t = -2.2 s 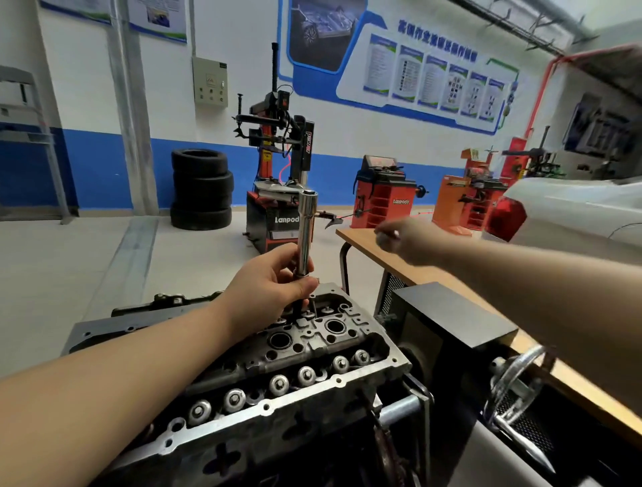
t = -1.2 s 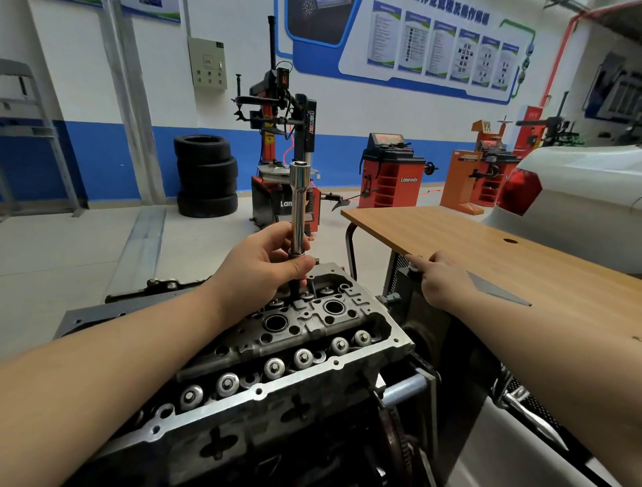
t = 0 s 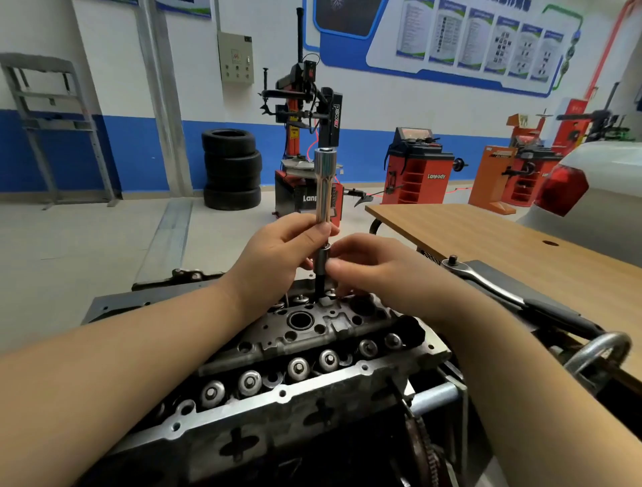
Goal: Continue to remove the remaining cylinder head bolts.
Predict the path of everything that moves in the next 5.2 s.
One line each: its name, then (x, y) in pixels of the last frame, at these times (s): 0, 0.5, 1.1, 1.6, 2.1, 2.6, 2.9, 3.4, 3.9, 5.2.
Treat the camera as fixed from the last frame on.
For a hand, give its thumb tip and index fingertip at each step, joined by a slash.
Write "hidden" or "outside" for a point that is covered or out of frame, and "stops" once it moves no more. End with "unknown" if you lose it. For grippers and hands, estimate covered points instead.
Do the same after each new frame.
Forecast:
left hand: (321, 226)/(335, 231) (328, 234)/(337, 220) (331, 226)/(337, 210) (333, 228)/(341, 214) (337, 227)/(345, 209) (332, 224)/(337, 210) (338, 234)/(328, 212) (340, 242)/(332, 213) (341, 238)/(332, 211) (332, 225)/(332, 204)
right hand: (325, 262)/(323, 257) (334, 292)/(316, 262) (322, 277)/(310, 271) (325, 269)/(328, 273) (323, 276)/(326, 275) (324, 274)/(319, 275) (321, 280)/(316, 279) (323, 283)/(318, 274) (320, 281)/(316, 269) (323, 263)/(330, 280)

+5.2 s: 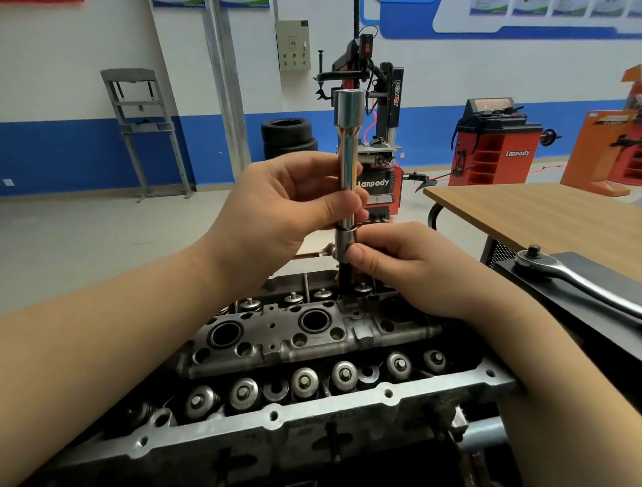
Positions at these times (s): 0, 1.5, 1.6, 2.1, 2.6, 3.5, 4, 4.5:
left hand: (352, 201)/(356, 175) (366, 195)/(354, 169) (351, 191)/(363, 169) (353, 194)/(366, 172) (352, 241)/(361, 215) (348, 236)/(361, 214) (354, 240)/(362, 217) (360, 245)/(356, 217)
right hand: (347, 251)/(359, 272) (348, 249)/(353, 269) (347, 248)/(346, 266) (343, 254)/(348, 268) (315, 142)/(345, 157) (336, 165)/(333, 161) (333, 170)/(333, 179) (336, 168)/(350, 165)

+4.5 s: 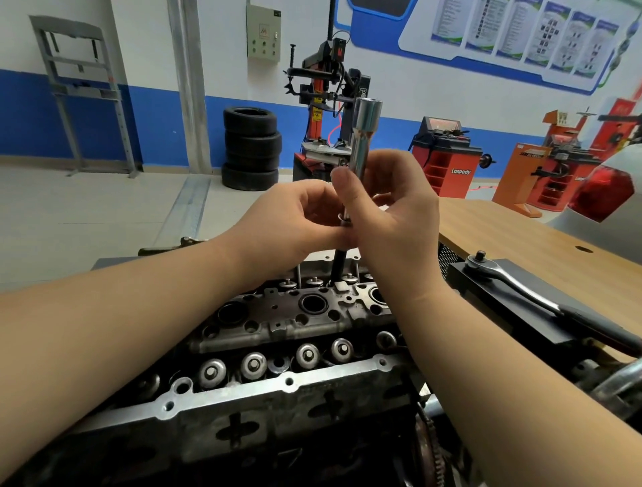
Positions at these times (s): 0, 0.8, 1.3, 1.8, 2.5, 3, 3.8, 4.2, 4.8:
right hand: (345, 169)/(355, 167) (359, 171)/(363, 154) (355, 173)/(364, 147) (350, 169)/(354, 155) (337, 176)/(352, 168) (344, 169)/(360, 174) (354, 167)/(351, 161) (360, 169)/(350, 165) (343, 170)/(351, 154)

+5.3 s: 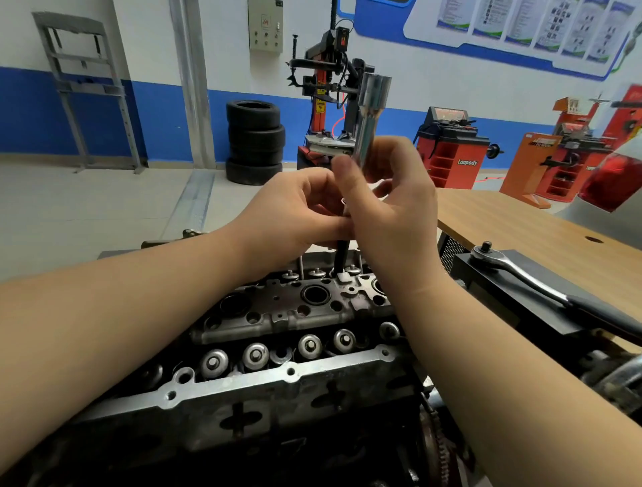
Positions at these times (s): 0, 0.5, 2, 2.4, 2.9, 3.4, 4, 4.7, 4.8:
chrome socket extension bar with black bit: (358, 171) (358, 171) (361, 169) (364, 169) (361, 168) (376, 147) (397, 145) (363, 145) (340, 143)
left hand: (355, 230)/(355, 203) (358, 231)/(352, 203) (357, 233)/(352, 209) (357, 233)/(354, 209) (356, 233)/(352, 210) (354, 214)/(361, 194) (351, 260)/(341, 271) (327, 233)/(338, 227) (313, 202)/(324, 192)
right hand: (347, 157)/(352, 154) (344, 160)/(364, 159) (349, 161)/(373, 152) (350, 158)/(366, 152) (352, 162)/(361, 152) (377, 150)/(376, 128) (404, 141)/(407, 124) (365, 141)/(361, 128) (341, 133)/(336, 121)

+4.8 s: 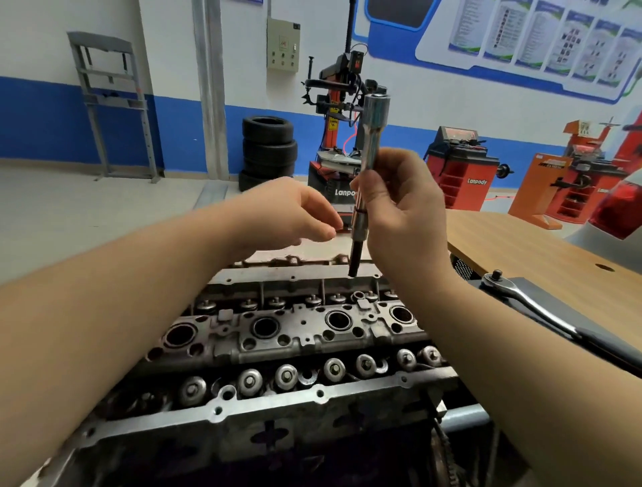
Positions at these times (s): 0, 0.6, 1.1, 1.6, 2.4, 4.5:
chrome socket extension bar with black bit: (365, 185) (307, 214) (307, 215) (303, 219) (300, 225) (305, 219)
ratchet wrench with dark grip: (573, 330) (573, 330) (573, 330) (573, 330) (591, 323) hidden
left hand: (336, 232)/(347, 224) (305, 263)/(313, 256) (301, 267)/(308, 257) (305, 256)/(313, 253) (310, 252)/(317, 256) (314, 247)/(316, 251)
right hand: (366, 176)/(363, 166) (305, 205)/(310, 191) (304, 195)/(304, 184) (289, 208)/(305, 204) (503, 293)/(520, 285) unknown

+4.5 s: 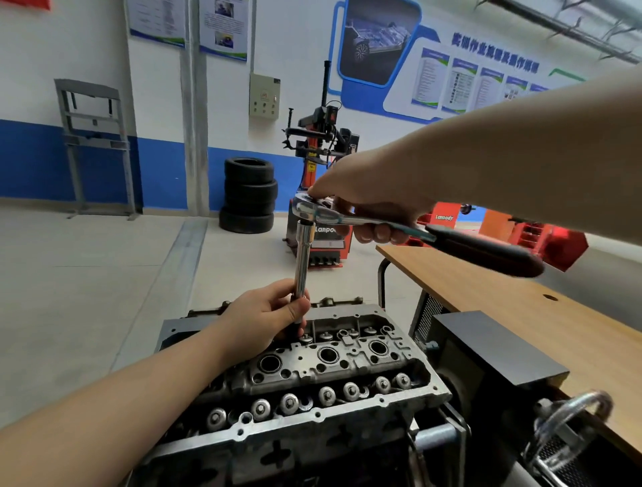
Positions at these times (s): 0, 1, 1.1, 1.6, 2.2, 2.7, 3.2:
ratchet wrench with dark grip: hidden (343, 210) (341, 212) (350, 222) (361, 224) (366, 223) (356, 236)
left hand: (308, 298)/(310, 301) (309, 300)/(312, 304) (308, 300)/(310, 305) (300, 295)/(312, 294) (295, 296)/(309, 283) (298, 303)/(302, 291) (307, 308)/(314, 283)

